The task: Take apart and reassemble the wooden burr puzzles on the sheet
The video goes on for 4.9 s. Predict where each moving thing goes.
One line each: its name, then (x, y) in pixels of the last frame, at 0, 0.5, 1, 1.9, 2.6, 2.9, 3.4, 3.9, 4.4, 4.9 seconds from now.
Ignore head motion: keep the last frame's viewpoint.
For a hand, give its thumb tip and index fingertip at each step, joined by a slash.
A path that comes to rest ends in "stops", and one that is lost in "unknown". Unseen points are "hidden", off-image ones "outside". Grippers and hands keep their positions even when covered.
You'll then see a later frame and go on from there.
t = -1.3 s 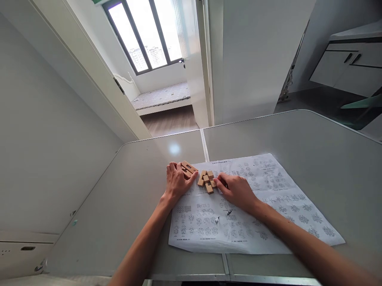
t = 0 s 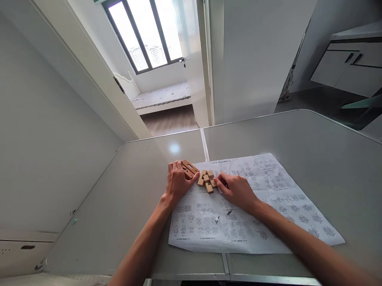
wooden puzzle slat with a long slot: (192, 166) (192, 165) (192, 165) (205, 168) (209, 173) (210, 173) (212, 174) (213, 171) (215, 167) (218, 165)
notched wooden puzzle slat: (187, 175) (187, 176) (187, 175) (201, 187) (207, 189) (210, 190) (211, 190) (209, 187) stops
notched wooden puzzle slat: (189, 171) (189, 171) (189, 170) (203, 177) (207, 181) (210, 182) (211, 182) (207, 179) (205, 177) (204, 177)
left hand: (198, 173)/(186, 162) (198, 173)/(186, 162) (198, 174)/(187, 160) (202, 173)/(208, 165) (194, 166)/(222, 176) (199, 167)/(226, 178) (200, 166)/(224, 177) (198, 165)/(223, 178) (196, 164)/(221, 176) (194, 164)/(219, 175)
right hand: (216, 179)/(220, 187) (216, 179)/(220, 187) (217, 180)/(221, 187) (212, 185)/(214, 188) (224, 171)/(217, 173) (222, 172)/(217, 179) (218, 174)/(217, 181) (221, 171)/(220, 180) (224, 167)/(222, 176) (226, 164)/(225, 174)

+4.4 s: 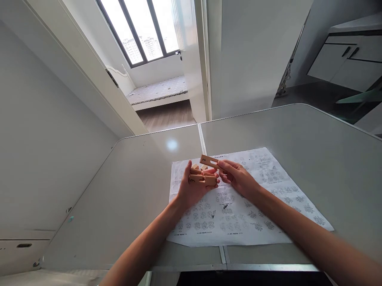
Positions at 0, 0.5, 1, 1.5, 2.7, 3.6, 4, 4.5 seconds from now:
wooden puzzle slat with a long slot: (211, 162) (214, 160) (213, 160) (213, 160) (213, 161) (211, 186) (216, 185) (219, 168)
notched wooden puzzle slat: (202, 180) (202, 180) (200, 180) (200, 179) (196, 176) (198, 189) (203, 184) (206, 177)
notched wooden puzzle slat: (200, 172) (199, 172) (199, 171) (200, 171) (195, 164) (190, 165) (190, 166) (199, 166)
left hand: (191, 160)/(216, 171) (190, 160)/(214, 170) (193, 162)/(208, 174) (193, 161)/(210, 174) (199, 162)/(205, 177) (194, 162)/(199, 178) (196, 164)/(200, 178) (207, 168)/(210, 176)
right hand: (219, 162)/(217, 170) (222, 159)/(221, 169) (221, 159)/(220, 168) (221, 159)/(222, 170) (219, 162)/(225, 172) (215, 192)/(213, 203) (220, 186)/(219, 201) (220, 166)/(226, 181)

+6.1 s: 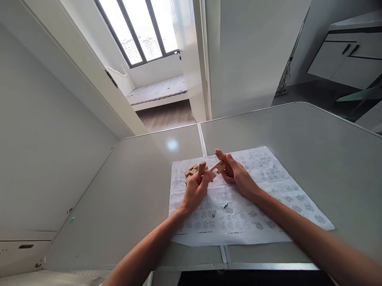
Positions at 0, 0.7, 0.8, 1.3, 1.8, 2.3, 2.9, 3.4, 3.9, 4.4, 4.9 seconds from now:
wooden puzzle slat with a long slot: (224, 161) (219, 163) (218, 162) (215, 164) (212, 165) (213, 179) (221, 197) (224, 196) (226, 188) (215, 171) (202, 167)
notched wooden puzzle slat: (214, 169) (213, 171) (214, 171) (212, 173) (219, 168) (222, 176) (229, 195) (231, 195) (232, 184) (215, 164) (207, 160)
notched wooden puzzle slat: (202, 170) (203, 171) (203, 171) (204, 171) (204, 169) (203, 169) (212, 178) (212, 176) (221, 158) (231, 149) (220, 162)
left hand: (209, 171)/(211, 183) (211, 173)/(211, 184) (211, 173)/(211, 185) (213, 173)/(211, 186) (213, 172)/(211, 186) (210, 173)/(201, 186) (219, 188)/(209, 194) (220, 186)/(211, 196) (222, 185)/(219, 195) (216, 176)/(220, 182) (210, 170)/(213, 175)
right hand: (227, 154)/(213, 155) (223, 158)/(211, 155) (221, 160)/(211, 155) (219, 163)/(207, 157) (217, 168)/(204, 161) (224, 155)/(212, 163) (213, 180)/(214, 187) (215, 174)/(215, 180) (229, 151)/(229, 160) (236, 148)/(239, 155) (226, 157)/(228, 165)

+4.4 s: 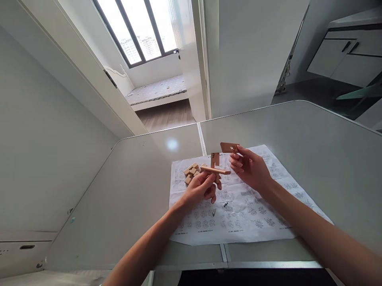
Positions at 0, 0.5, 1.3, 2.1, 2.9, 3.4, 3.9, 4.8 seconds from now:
wooden puzzle slat with a long slot: (215, 170) (202, 166) (210, 166) (211, 166) (215, 170) (219, 159) (243, 143) (252, 144)
notched wooden puzzle slat: (215, 163) (207, 159) (207, 160) (210, 161) (211, 166) (217, 159) (243, 143) (251, 144)
notched wooden puzzle slat: (231, 148) (220, 160) (209, 166) (209, 166) (210, 172) (215, 160) (243, 143) (251, 144)
left hand: (216, 175)/(220, 181) (211, 169)/(213, 174) (213, 171)/(216, 177) (207, 171)/(211, 179) (215, 180)/(220, 185) (220, 180)/(224, 189) (217, 187)/(210, 195) (199, 186)/(201, 198)
right hand: (236, 146)/(239, 154) (226, 155)/(228, 164) (219, 164)/(217, 171) (219, 168)/(220, 175) (219, 168)/(217, 175) (224, 158)/(223, 163) (237, 147)/(239, 145) (243, 144)/(247, 146)

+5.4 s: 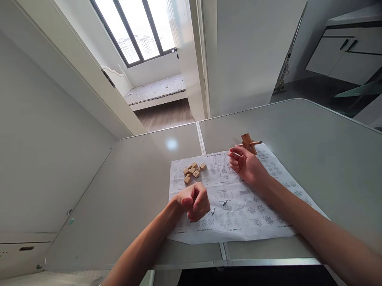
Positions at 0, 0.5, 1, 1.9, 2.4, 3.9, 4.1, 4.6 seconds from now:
left hand: (180, 200)/(191, 207) (182, 203)/(193, 214) (197, 209)/(198, 210) (181, 185)/(181, 187) (194, 164)/(194, 165) (192, 165)/(191, 164) (192, 165)/(192, 166) (191, 165)/(192, 168)
right hand: (234, 145)/(234, 151) (210, 181)/(203, 170) (206, 187)/(196, 173) (206, 187)/(196, 175) (206, 186)/(195, 175) (212, 175)/(205, 172) stops

